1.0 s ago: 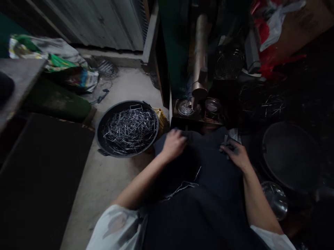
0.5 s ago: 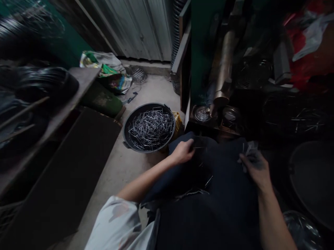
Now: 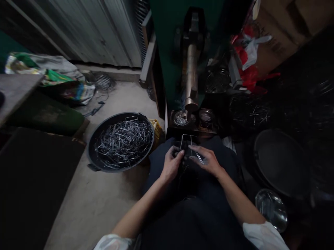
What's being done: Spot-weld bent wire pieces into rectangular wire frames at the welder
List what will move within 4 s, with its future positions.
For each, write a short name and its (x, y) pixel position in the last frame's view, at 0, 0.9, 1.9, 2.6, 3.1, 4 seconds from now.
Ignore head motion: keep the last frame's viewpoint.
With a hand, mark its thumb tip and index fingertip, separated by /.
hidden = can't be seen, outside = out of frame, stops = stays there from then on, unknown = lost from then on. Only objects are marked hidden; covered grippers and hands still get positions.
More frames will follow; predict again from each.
U-shaped bent wire piece: (186, 144) (185, 132) (183, 130) (180, 114) (178, 111) hidden
bunch of short straight wires: (199, 158) (198, 144) (197, 141) (199, 123) (201, 123) (229, 146)
left hand: (185, 150)/(181, 153) (184, 139)/(180, 143) (183, 138)/(179, 141) (183, 119)/(177, 122) (181, 118)/(175, 122) (192, 173)/(190, 176)
right hand: (191, 158)/(188, 147) (191, 147)/(187, 136) (189, 144)/(186, 135) (192, 123)/(192, 124) (195, 125)/(196, 123) (224, 148)/(225, 144)

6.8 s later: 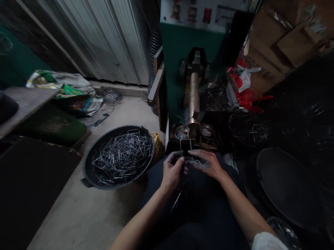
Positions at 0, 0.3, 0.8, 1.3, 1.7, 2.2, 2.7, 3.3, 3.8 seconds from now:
U-shaped bent wire piece: (186, 149) (186, 148) (184, 137) (183, 131) (163, 144) hidden hidden hidden hidden
U-shaped bent wire piece: hidden hidden hidden hidden hidden hidden (182, 158) (188, 156) (187, 154)
bunch of short straight wires: (198, 162) (199, 161) (201, 146) (201, 140) (216, 154) (221, 158) (219, 161) (200, 171) (201, 168)
left hand: (185, 157)/(183, 155) (185, 155)/(183, 153) (185, 142)/(182, 141) (184, 134)/(181, 133) (167, 142)/(164, 141) (183, 182)/(178, 182) (179, 165)/(178, 165) (187, 161)/(185, 160) (186, 158)/(184, 159)
right hand: (192, 164)/(188, 153) (192, 162)/(188, 151) (193, 146)/(194, 146) (193, 137)/(192, 138) (209, 153)/(208, 151) (214, 159)/(214, 156) (212, 162)/(214, 157) (194, 171)/(191, 160) (194, 169)/(191, 158)

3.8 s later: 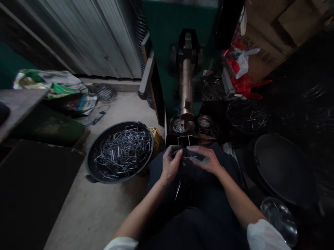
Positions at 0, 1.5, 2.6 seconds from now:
U-shaped bent wire piece: (184, 145) (179, 125) (175, 132)
bunch of short straight wires: (197, 158) (198, 133) (197, 138)
left hand: (183, 150)/(181, 150) (179, 126)/(176, 128) (173, 135)/(171, 134)
right hand: (191, 160)/(187, 149) (190, 133)/(191, 134) (188, 138)/(189, 139)

